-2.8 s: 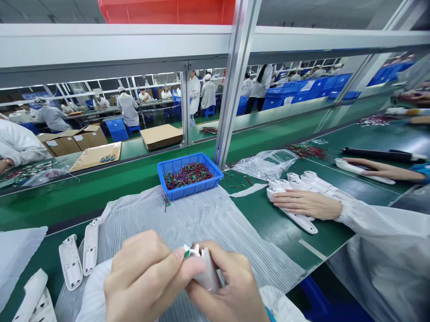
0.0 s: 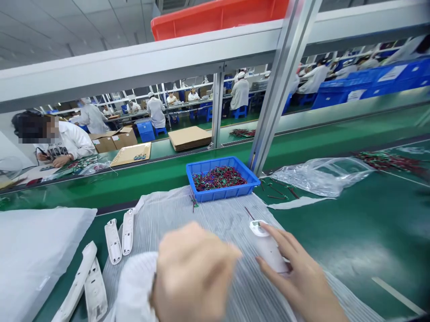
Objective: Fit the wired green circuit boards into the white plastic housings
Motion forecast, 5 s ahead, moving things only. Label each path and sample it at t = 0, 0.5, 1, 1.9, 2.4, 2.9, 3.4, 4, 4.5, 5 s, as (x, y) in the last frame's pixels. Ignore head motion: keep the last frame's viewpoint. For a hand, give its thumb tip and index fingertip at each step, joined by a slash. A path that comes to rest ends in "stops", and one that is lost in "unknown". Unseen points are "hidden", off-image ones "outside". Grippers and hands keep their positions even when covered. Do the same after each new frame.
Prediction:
white plastic housing: (270, 249) (328, 250) (328, 252) (339, 258) stops
white plastic housing: (113, 241) (113, 241) (176, 260) (304, 297) (303, 301) (308, 305) (319, 315) (351, 317) outside outside
white plastic housing: (128, 231) (128, 231) (164, 238) (261, 257) (249, 252) stops
wired green circuit board: hidden hidden hidden hidden (191, 206) (189, 207) (212, 214) (283, 267) (318, 300) (305, 290)
left hand: (227, 250)/(238, 269) (134, 215)/(116, 211) unknown
right hand: (264, 253)/(261, 226) (311, 232)/(312, 218) (314, 235)/(314, 220) (281, 262)/(281, 272) (276, 272)/(282, 284) (274, 271)/(279, 284) (288, 292)/(276, 279) (295, 278)/(297, 281) outside outside

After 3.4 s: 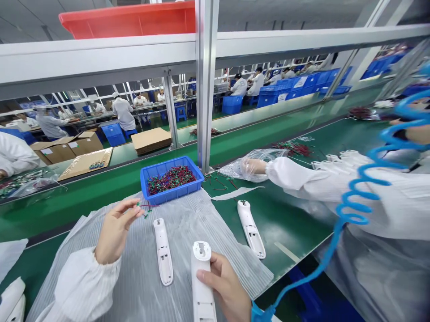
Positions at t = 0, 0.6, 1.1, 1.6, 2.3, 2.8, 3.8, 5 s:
white plastic housing: (203, 284) (207, 281) (192, 305) (183, 296) (172, 302) (176, 266) (154, 263) (184, 235)
white plastic housing: (163, 251) (163, 251) (163, 251) (163, 251) (163, 251) (163, 251) (163, 251) (158, 243)
wired green circuit board: (145, 214) (184, 251) (189, 275) (184, 269) (177, 291) (179, 249) (172, 237) hidden
left hand: (141, 207)/(139, 201) (190, 260)/(186, 249) (187, 277)/(188, 278) (178, 271)/(181, 274) (177, 312)/(193, 245) (183, 255)/(174, 215) (168, 256)/(172, 273) (153, 213)/(150, 215)
right hand: (197, 269)/(195, 260) (203, 256)/(206, 258) (185, 318)/(187, 303) (183, 305)/(191, 303) outside/(185, 317) (185, 268)/(191, 237) (179, 260)/(172, 235) (160, 231)/(164, 220)

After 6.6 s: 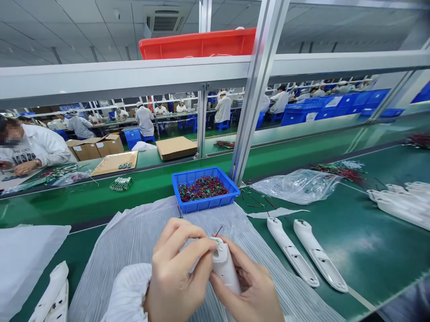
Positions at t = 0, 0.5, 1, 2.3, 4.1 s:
white plastic housing: (225, 271) (229, 271) (236, 269) (334, 251) (383, 265)
left hand: (207, 241)/(221, 250) (209, 244)/(221, 257) (227, 262)/(212, 226) unknown
right hand: (209, 267)/(207, 237) (213, 268)/(210, 241) (221, 266)/(216, 241) (317, 236)/(323, 217) (317, 251)/(309, 240)

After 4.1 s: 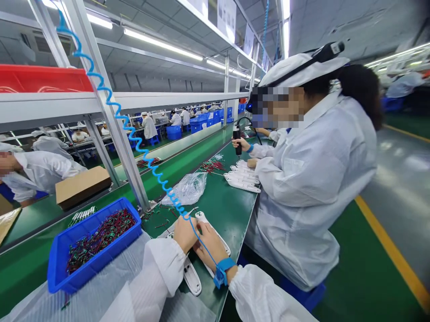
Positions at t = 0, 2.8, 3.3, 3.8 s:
white plastic housing: (215, 234) hidden (184, 227) (184, 227)

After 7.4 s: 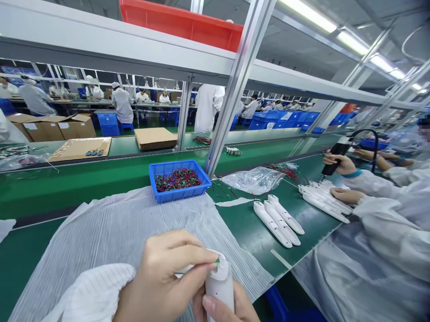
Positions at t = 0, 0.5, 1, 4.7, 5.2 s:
left hand: (207, 257)/(221, 263) (216, 268)/(214, 264) (219, 264)/(203, 212) unknown

